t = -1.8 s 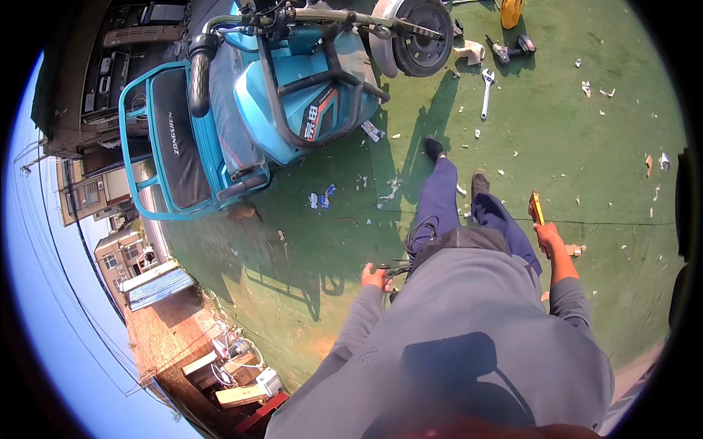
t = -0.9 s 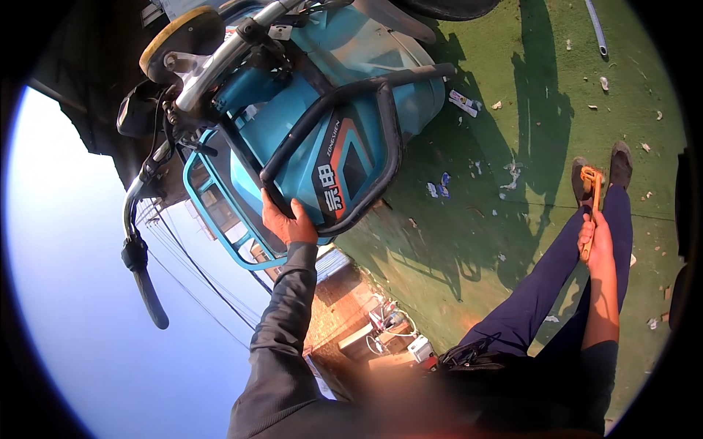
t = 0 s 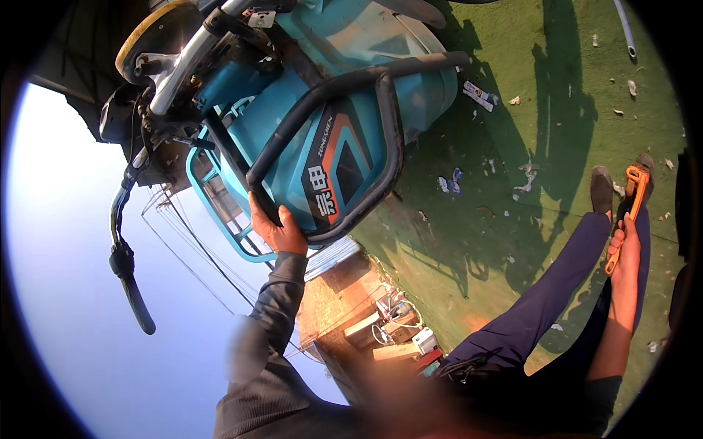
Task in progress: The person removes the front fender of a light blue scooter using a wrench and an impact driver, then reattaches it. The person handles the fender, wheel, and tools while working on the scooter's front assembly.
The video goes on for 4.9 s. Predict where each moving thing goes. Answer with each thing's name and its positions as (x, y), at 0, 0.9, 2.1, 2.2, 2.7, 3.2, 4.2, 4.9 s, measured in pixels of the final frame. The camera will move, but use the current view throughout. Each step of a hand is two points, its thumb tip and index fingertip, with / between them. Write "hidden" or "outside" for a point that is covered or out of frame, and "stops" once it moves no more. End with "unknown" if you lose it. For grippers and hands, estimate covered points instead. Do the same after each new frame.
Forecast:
orange pipe wrench: (631, 215) (624, 211) (635, 247) (635, 247) (633, 247) (633, 248) (645, 254) (649, 264)
left hand: (280, 209)/(250, 193) (280, 212)/(250, 192) (296, 209)/(263, 189) (296, 211)/(264, 191) (299, 214)/(267, 193) (296, 217)/(267, 193) (299, 212)/(269, 189) (302, 207)/(277, 183)
right hand: (627, 212)/(622, 224) (621, 209)/(617, 221) (637, 241)/(628, 252) (638, 243)/(630, 253) (633, 246)/(626, 253) (631, 250)/(624, 257) (643, 250)/(637, 262) (651, 265)/(641, 276)

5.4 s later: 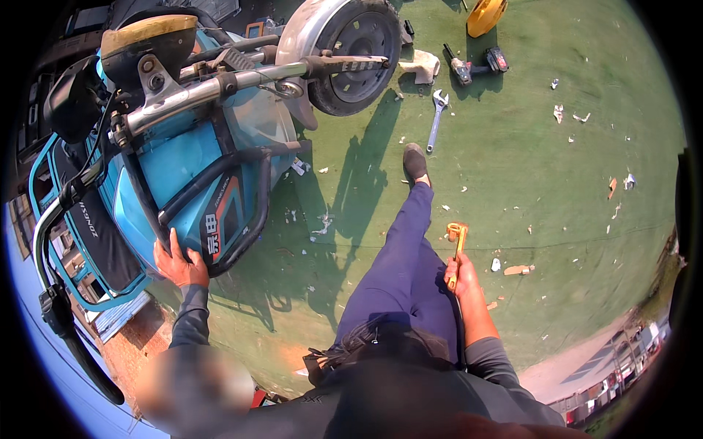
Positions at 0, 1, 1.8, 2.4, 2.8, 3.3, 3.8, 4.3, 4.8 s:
orange pipe wrench: (457, 252) (524, 147) (535, 84) (526, 84) (519, 90) stops
scooter front wheel with black tire: (353, 59) (353, 59) (353, 59) (350, 49) (348, 53) (357, 48) (386, 56) (390, 58) (403, 72)
silver front fender: (299, 38) (299, 38) (299, 38) (299, 38) (290, 51) (319, 22) (346, 60) (341, 63) (346, 79)
left hand: (188, 254)/(170, 231) (323, 229)/(296, 202) (373, 67)/(360, 66) (367, 48)/(365, 54) (367, 53)/(363, 58) (363, 74)/(357, 76) (421, 70)/(400, 62) (428, 74)/(406, 62) (423, 91)/(405, 78)
right hand: (459, 250)/(451, 259) (533, 163)/(531, 163) (553, 87)/(556, 87) (546, 94)/(547, 90) (483, 31)/(483, 22) (408, 33)/(406, 8) (415, 71)/(418, 41) (421, 48)/(412, 59) (411, 59)/(400, 73)

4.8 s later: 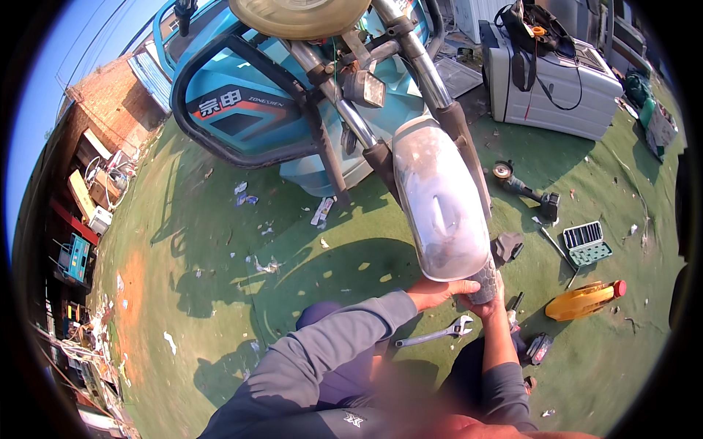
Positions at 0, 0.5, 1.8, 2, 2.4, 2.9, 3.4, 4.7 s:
scooter front wheel with black tire: (475, 269) (470, 265) (471, 235) (472, 231) (454, 214) (462, 205) (464, 198) (465, 197)
silver front fender: (442, 203) (428, 203) (469, 184) (471, 182) (437, 165) (457, 139) (461, 118) (393, 148)
left hand: (476, 287)/(477, 263) (459, 290)/(459, 260) (484, 220)/(485, 228) (489, 227)/(488, 233) (509, 239)/(509, 226) (514, 246)/(509, 242) (492, 252)/(487, 252) (463, 293)/(454, 277)
right hand: (494, 267)/(472, 265) (486, 270)/(463, 265) (520, 269)/(496, 272) (522, 268)/(498, 273) (518, 256)/(553, 221) (551, 200)/(559, 173) (560, 151)/(545, 147) (497, 291)/(484, 286)

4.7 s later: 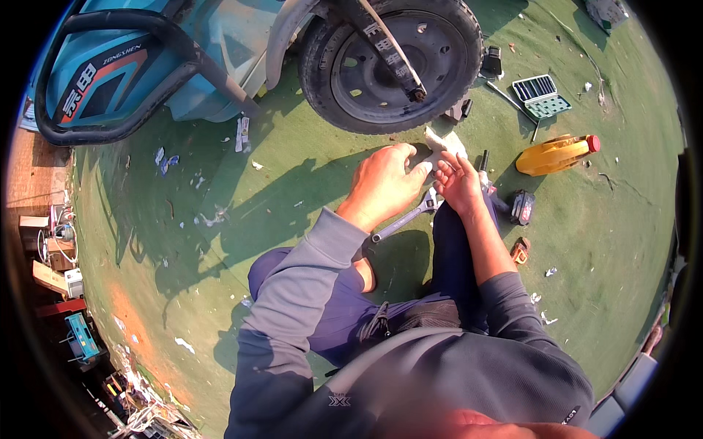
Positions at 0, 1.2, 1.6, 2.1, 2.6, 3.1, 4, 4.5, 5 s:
left hand: (425, 167)/(408, 152) (426, 202)/(421, 177) (426, 199)/(420, 174) (426, 204)/(421, 179) (429, 214)/(418, 197) (422, 223)/(418, 196) (418, 234)/(416, 202) stops
right hand: (459, 155)/(443, 154) (485, 161)/(468, 158) (476, 155)/(462, 154) (471, 54)/(488, 49) (425, 21)/outside (440, 33)/(458, 4) (471, 28)/(479, 16) (470, 22)/(471, 24) (468, 24)/(471, 27)

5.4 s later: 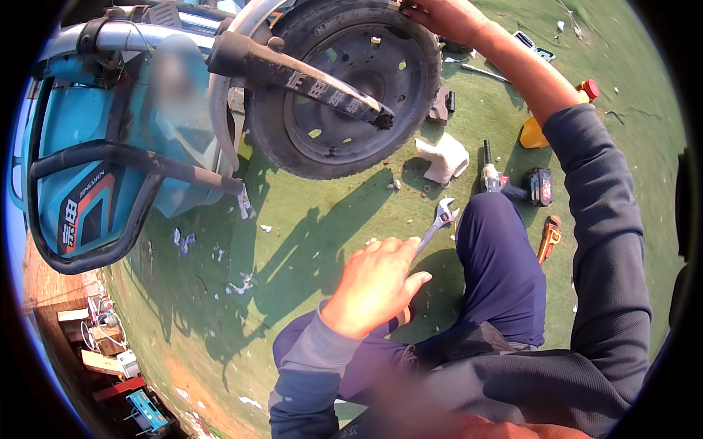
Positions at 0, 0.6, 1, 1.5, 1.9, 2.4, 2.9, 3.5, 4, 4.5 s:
scooter front wheel with black tire: (344, 87) (344, 88) (345, 86) (354, 85) (349, 90) (363, 90) (372, 114) (381, 134) (391, 138) (375, 161)
silver front fender: (246, 20) (246, 20) (246, 20) (246, 20) (246, 20) (389, 20) (358, 106) (338, 172) (336, 168) (292, 164)
left hand: (421, 276)/(413, 240) (422, 276)/(413, 239) (423, 278)/(413, 242) (426, 290)/(415, 254) (424, 299)/(413, 266) (427, 283)/(412, 263) (444, 251)/(425, 237) (412, 244)/(378, 226) (284, 172)/(291, 166) (245, 191)/(270, 203)
right hand: (406, 11)/(408, 9) (418, 15)/(411, 8) (422, 11)/(410, 9) (420, 20)/(408, 1) (403, 34)/(406, 3) (430, 68)/(459, 26) (426, 122)/(455, 65) (421, 158)/(445, 96) (416, 162)/(441, 104) (386, 215)/(404, 170)

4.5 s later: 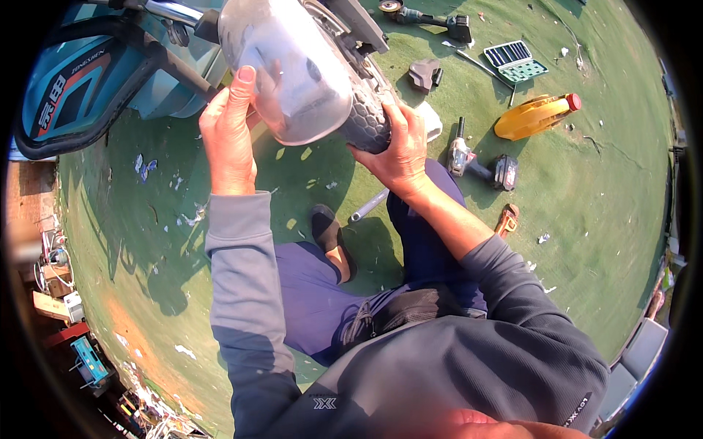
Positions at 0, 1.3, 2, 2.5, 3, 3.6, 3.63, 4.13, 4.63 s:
scooter front wheel with black tire: (360, 93) (335, 78) (340, 86) (355, 103) (368, 115) (371, 112) (371, 112) (372, 104) (372, 107)
silver front fender: (288, 71) (253, 76) (259, 85) (287, 98) (303, 98) (301, 96) (301, 96) (297, 87) (295, 83)
left hand: (247, 66)/(261, 91) (231, 83)/(242, 88) (233, 79)/(243, 83) (238, 74)/(246, 85) (251, 70)/(254, 81) (254, 62)/(261, 78) (255, 61)/(261, 79) (259, 59)/(265, 70) (258, 59)/(265, 67)
right hand: (359, 145)/(388, 100) (389, 134)/(395, 119) (391, 133)/(393, 129) (393, 134)/(394, 132) (400, 123)/(400, 122) (407, 109)/(407, 109) (406, 103)/(406, 103) (369, 57)/(388, 48) (366, 54)/(375, 47)

